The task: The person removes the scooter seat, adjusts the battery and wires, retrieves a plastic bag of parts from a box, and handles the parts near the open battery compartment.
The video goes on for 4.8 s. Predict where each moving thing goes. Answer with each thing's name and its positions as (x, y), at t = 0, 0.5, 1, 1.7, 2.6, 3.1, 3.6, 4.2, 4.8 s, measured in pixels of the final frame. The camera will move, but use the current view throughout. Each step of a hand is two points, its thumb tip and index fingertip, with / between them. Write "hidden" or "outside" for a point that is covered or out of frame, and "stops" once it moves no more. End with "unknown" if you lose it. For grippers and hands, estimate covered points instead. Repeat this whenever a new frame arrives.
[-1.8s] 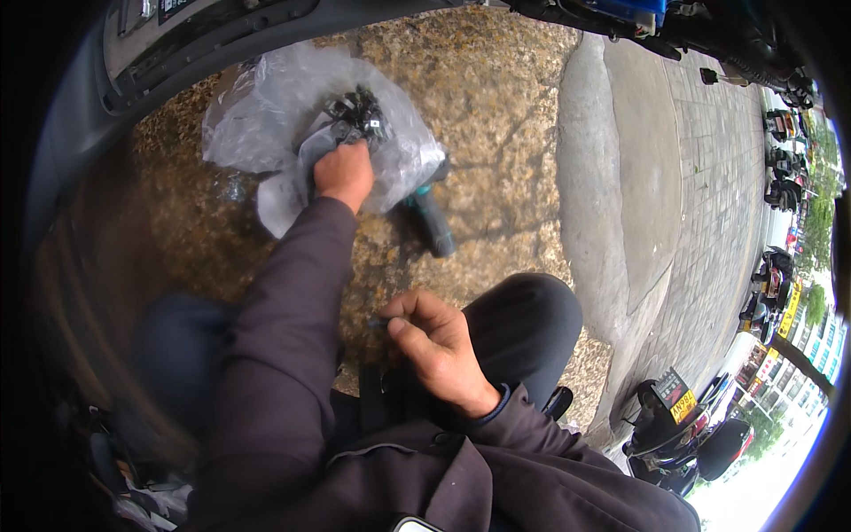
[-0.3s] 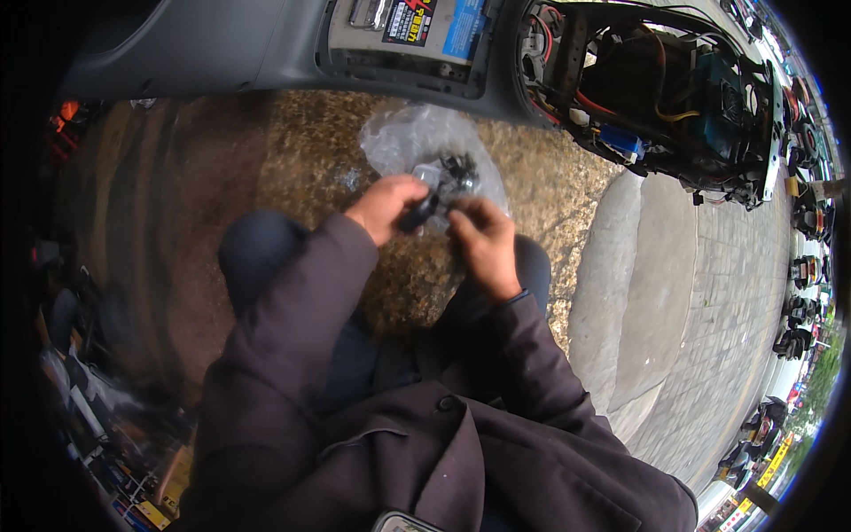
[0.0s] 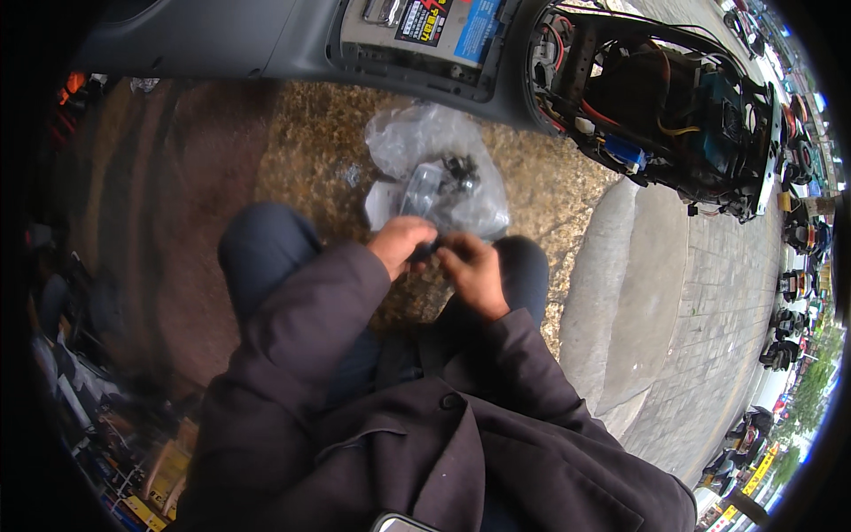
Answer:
small black plastic cap: (424, 249) (428, 232) (424, 223) (435, 243) (456, 248) (455, 285) (451, 263) (448, 263) (471, 239)
small clear zip bag with black parts: (423, 190) (423, 190) (423, 190) (423, 190) (423, 190) (418, 191) (415, 175) (409, 174) (423, 165)
left hand: (432, 229)/(438, 230) (424, 230)/(438, 220) (415, 225)/(425, 217) (430, 250)/(432, 240) (420, 214)/(419, 228) (414, 199)/(402, 196) (402, 169)/(421, 177) (391, 159)/(435, 177) (435, 179)/(441, 156)
right hand: (440, 253)/(440, 248) (441, 238)/(443, 233) (435, 229)/(437, 224) (448, 252)/(450, 247) (464, 258)/(455, 246) (466, 290)/(454, 274) (461, 275)/(449, 260) (460, 274)/(448, 260) (492, 213)/(467, 223)

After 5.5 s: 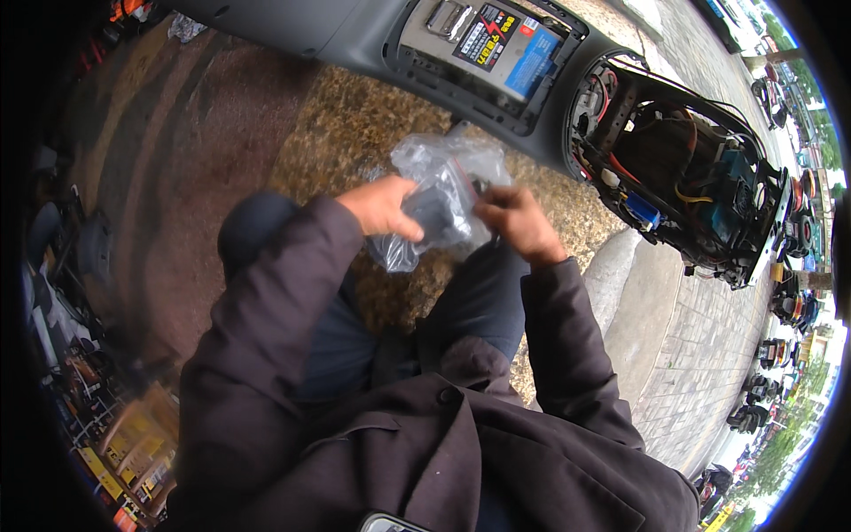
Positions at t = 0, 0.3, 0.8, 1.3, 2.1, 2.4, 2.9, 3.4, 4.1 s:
small clear zip bag with black parts: (432, 213) (443, 217) (435, 223) (439, 237) (450, 237) (452, 234) (450, 218) (433, 184) (463, 183)
left hand: (418, 235)/(427, 207) (441, 204)/(427, 205) (438, 222)/(439, 235) (439, 249)/(438, 259) (444, 246)/(438, 252) (435, 228)/(423, 233) (442, 218)/(432, 219) (464, 219)/(455, 221) (424, 161)/(429, 150)
right hand: (475, 209)/(477, 217) (455, 223)/(463, 231) (439, 232)/(444, 246) (441, 238)/(446, 255) (454, 243)/(456, 247) (465, 239)/(472, 244) (456, 237)/(458, 227) (448, 222)/(456, 198) (484, 213)/(486, 206)

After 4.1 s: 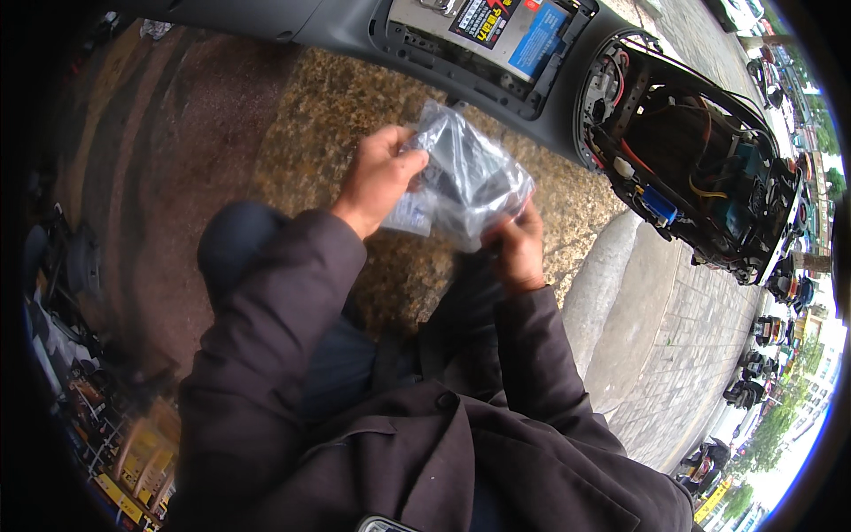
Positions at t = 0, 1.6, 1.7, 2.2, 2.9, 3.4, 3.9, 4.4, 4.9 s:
small black plastic cap: hidden hidden hidden hidden hidden hidden hidden (493, 229) (466, 206)
small clear zip bag with black parts: (468, 176) (435, 185) (437, 186) (462, 190) stops
curved black plastic bracket: hidden (512, 243) (516, 245) (504, 237) (479, 248) (463, 264) (472, 258) (455, 213) (436, 192)
left hand: (424, 154)/(428, 140) (418, 176)/(419, 178) (422, 178)/(423, 180) (502, 229)/(501, 215) (489, 262)/(478, 265) (470, 274)/(468, 275) (480, 256)/(470, 264) (449, 211)/(449, 218) (430, 203)/(430, 200)
right hand: (492, 209)/(494, 201) (520, 252)/(516, 255) (524, 253)/(520, 257) (521, 247)/(518, 252) (494, 227)/(491, 221) (468, 244)/(463, 242) (494, 237)/(483, 242) (511, 212)/(497, 216) (499, 218)/(495, 219)

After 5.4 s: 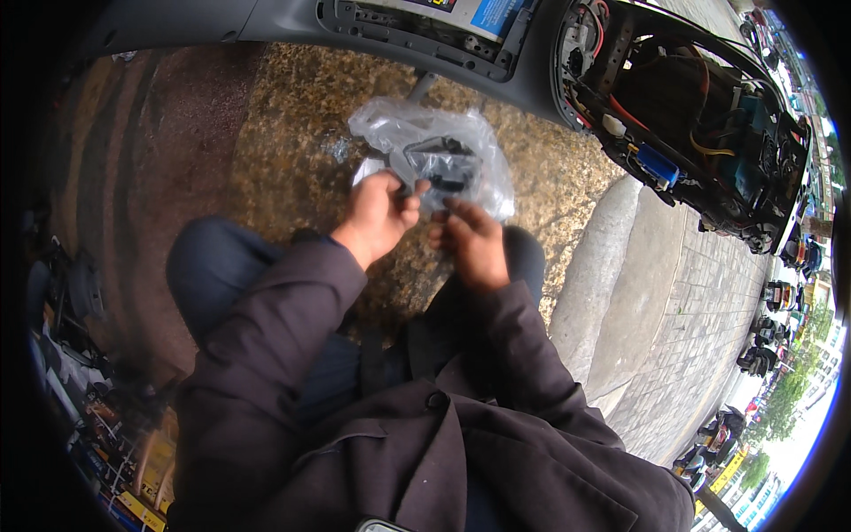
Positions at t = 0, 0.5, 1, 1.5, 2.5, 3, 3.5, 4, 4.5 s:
curved black plastic bracket: (404, 174) (402, 179) (420, 208) (427, 218) (411, 206) (425, 252) (457, 526) hidden hidden
left hand: (398, 176)/(411, 175) (403, 175)/(418, 177) (413, 205)/(426, 208) (417, 216)/(428, 220) (387, 199)/(393, 200) (415, 236)/(408, 247) (416, 463)/(402, 472) unknown
right hand: (450, 218)/(448, 199) (438, 214)/(437, 206) (426, 234)/(429, 231) (421, 237)/(433, 231) (414, 214)/(414, 203) (462, 288)/(461, 278) outside unknown

